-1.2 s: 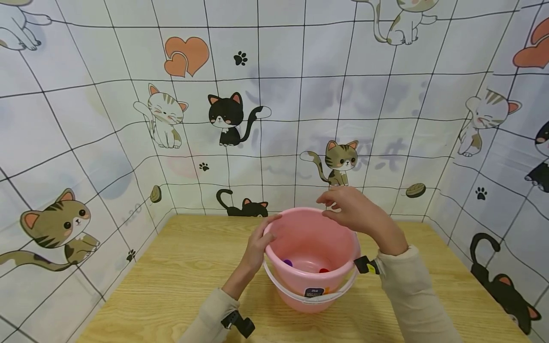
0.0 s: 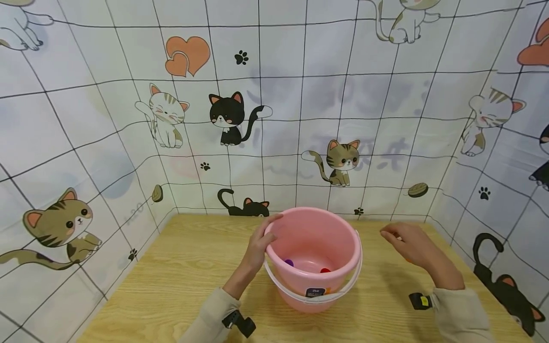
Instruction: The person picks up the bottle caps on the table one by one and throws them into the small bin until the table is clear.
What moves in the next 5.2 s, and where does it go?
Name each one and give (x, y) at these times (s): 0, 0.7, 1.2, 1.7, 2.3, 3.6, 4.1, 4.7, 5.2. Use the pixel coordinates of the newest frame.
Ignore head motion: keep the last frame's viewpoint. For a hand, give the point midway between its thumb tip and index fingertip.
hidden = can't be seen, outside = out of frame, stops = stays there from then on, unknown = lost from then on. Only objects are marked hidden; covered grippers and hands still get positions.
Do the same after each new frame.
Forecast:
orange bottle cap: (411, 256) (411, 256) (411, 256) (406, 257) (401, 258) (398, 258) (396, 256) (394, 252) (394, 249)
right hand: (383, 234) (392, 249) (398, 253) (399, 256) (401, 260) (399, 261) (397, 257) (396, 254) (394, 251)

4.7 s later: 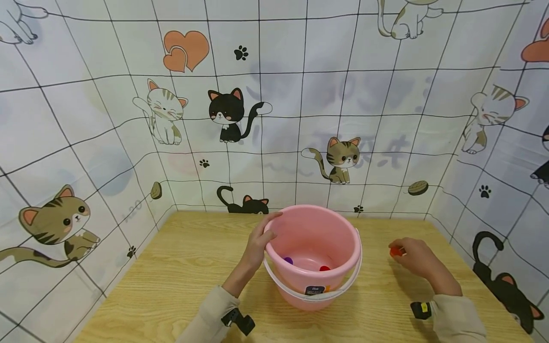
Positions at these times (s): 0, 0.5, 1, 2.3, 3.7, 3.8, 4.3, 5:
orange bottle cap: (395, 252) (395, 248) (394, 245) (393, 239) (381, 227) (381, 226) (373, 217) (355, 204)
right hand: (396, 253) (394, 249) (393, 247) (392, 242) (380, 229) (379, 228) (371, 219) (354, 207)

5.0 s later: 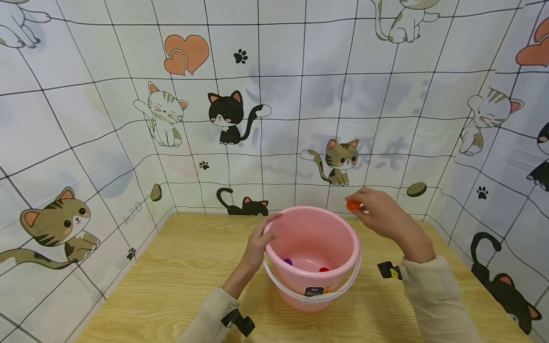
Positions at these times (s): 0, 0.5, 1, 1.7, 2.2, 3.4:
orange bottle cap: (353, 205) (343, 201) (335, 197) (320, 201) (315, 203) (310, 260)
right hand: (353, 208) (342, 203) (334, 200) (319, 204) (316, 206) (313, 207)

